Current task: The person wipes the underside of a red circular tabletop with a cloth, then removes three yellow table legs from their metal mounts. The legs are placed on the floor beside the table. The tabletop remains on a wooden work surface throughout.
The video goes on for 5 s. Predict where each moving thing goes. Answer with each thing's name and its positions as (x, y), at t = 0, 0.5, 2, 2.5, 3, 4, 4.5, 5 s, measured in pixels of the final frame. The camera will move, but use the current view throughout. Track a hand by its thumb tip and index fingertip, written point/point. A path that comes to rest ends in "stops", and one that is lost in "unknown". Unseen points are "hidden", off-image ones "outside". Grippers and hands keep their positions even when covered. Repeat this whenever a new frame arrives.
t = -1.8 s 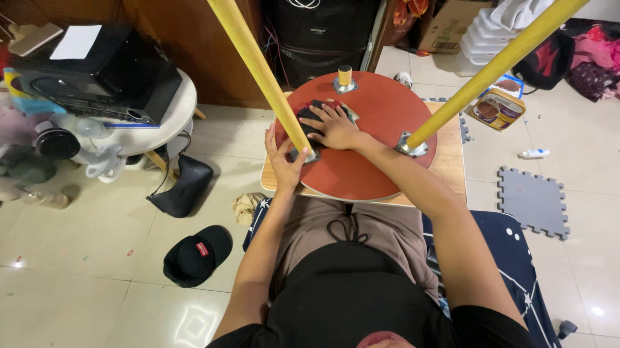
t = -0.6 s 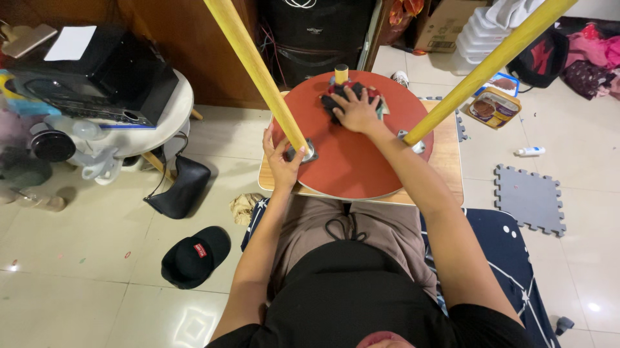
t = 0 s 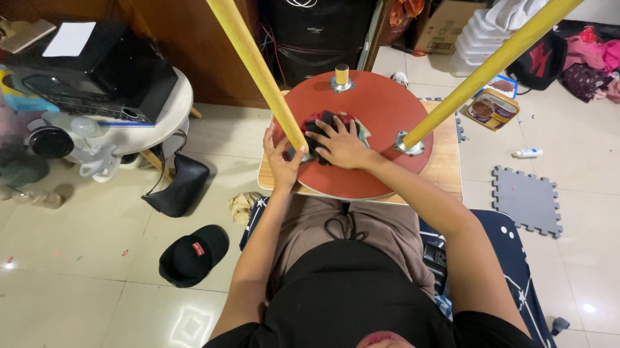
black and red cloth: (334, 135) (336, 161) (334, 164) (370, 114) (411, 112) (386, 85) (372, 83) (362, 99)
right hand: (319, 153)/(309, 133) (316, 179)/(311, 155) (322, 187)/(312, 165) (349, 123)/(354, 103) (388, 107)/(411, 101) (365, 87)/(376, 74) (350, 93)/(354, 78) (335, 100)/(351, 90)

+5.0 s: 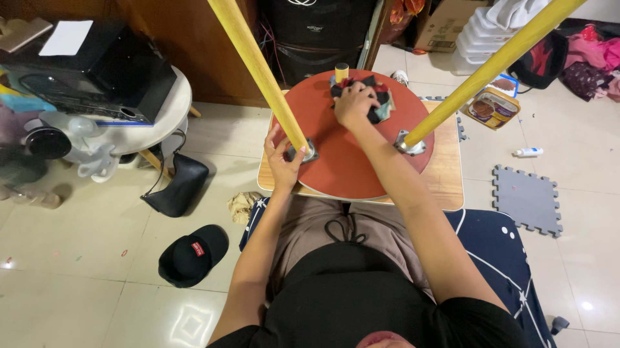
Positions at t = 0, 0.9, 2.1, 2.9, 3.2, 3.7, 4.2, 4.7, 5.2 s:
black and red cloth: (363, 99) (311, 94) (285, 117) (332, 105) (336, 103) (323, 118) (341, 139) (336, 169) (360, 168)
right hand: (336, 99)/(352, 90) (296, 103)/(295, 88) (278, 140)/(268, 125) (325, 119)/(321, 107) (325, 119)/(319, 104) (312, 138)/(298, 127) (329, 160)/(319, 146) (319, 190)/(308, 174) (342, 186)/(336, 162)

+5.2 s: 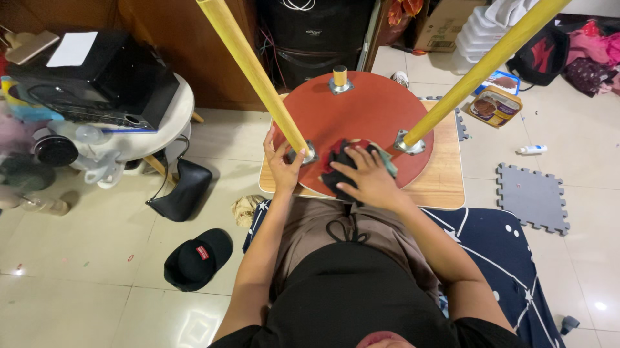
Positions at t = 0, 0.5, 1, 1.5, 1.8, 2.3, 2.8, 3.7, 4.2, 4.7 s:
black and red cloth: (357, 168) (391, 164) (346, 163) (366, 119) (392, 110) (405, 112) (392, 91) (355, 100) (317, 101) (309, 97)
right hand: (340, 187)/(334, 163) (371, 179)/(369, 156) (329, 182)/(323, 159) (343, 123)/(349, 105) (372, 107)/(386, 95) (386, 104)/(408, 95) (370, 89)/(386, 78) (330, 106)/(344, 89) (298, 116)/(298, 99) (289, 115)/(287, 99)

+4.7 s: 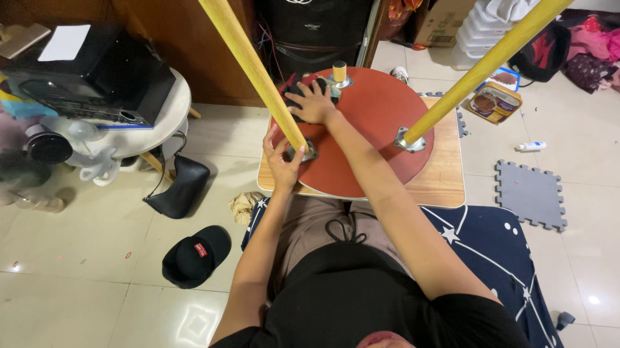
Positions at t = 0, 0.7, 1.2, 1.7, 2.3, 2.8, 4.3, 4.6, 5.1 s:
black and red cloth: (309, 93) (283, 121) (314, 116) (371, 93) (361, 106) (343, 136) (339, 163) (381, 156) (379, 155)
right hand: (289, 111)/(287, 95) (282, 141)/(268, 119) (306, 132)/(299, 128) (351, 98)/(357, 82) (340, 116)/(345, 97) (325, 156)/(323, 133) (324, 186)/(320, 162) (359, 174)/(358, 150) (358, 170)/(359, 146)

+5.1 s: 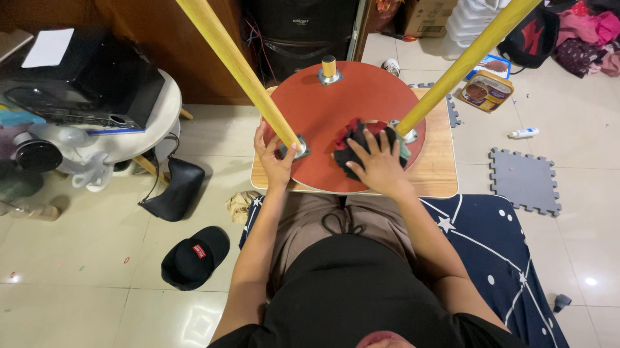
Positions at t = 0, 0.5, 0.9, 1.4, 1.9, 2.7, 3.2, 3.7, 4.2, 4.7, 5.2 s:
black and red cloth: (370, 149) (339, 133) (380, 98) (395, 97) (372, 77) (337, 97) (308, 86) (278, 102) (299, 107) (361, 92) (339, 128)
right hand: (350, 165)/(350, 140) (326, 154)/(322, 132) (361, 102)/(371, 87) (373, 92)/(397, 81) (351, 82)/(355, 68) (311, 102)/(325, 87) (291, 101)/(288, 85) (277, 139)/(260, 115) (292, 134)/(281, 123) (340, 103)/(341, 86) (319, 149)/(316, 129)

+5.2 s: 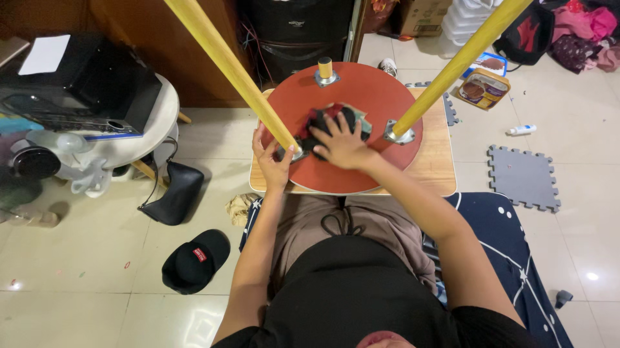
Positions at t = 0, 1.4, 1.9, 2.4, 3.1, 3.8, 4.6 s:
black and red cloth: (335, 129) (436, 158) stops
round red table with yellow legs: (342, 128) (330, 131) (331, 131) (326, 130) stops
left hand: (293, 147)/(286, 139) (274, 148)/(267, 139) (264, 153)/(247, 145) (276, 166)/(260, 156) (281, 166)/(262, 153) stops
right hand: (316, 150)/(312, 130) (411, 163)/(423, 148) (398, 127)/(408, 109) (376, 122)/(387, 120) (368, 133)/(387, 126) (360, 138)/(370, 138) (368, 152)/(381, 124)

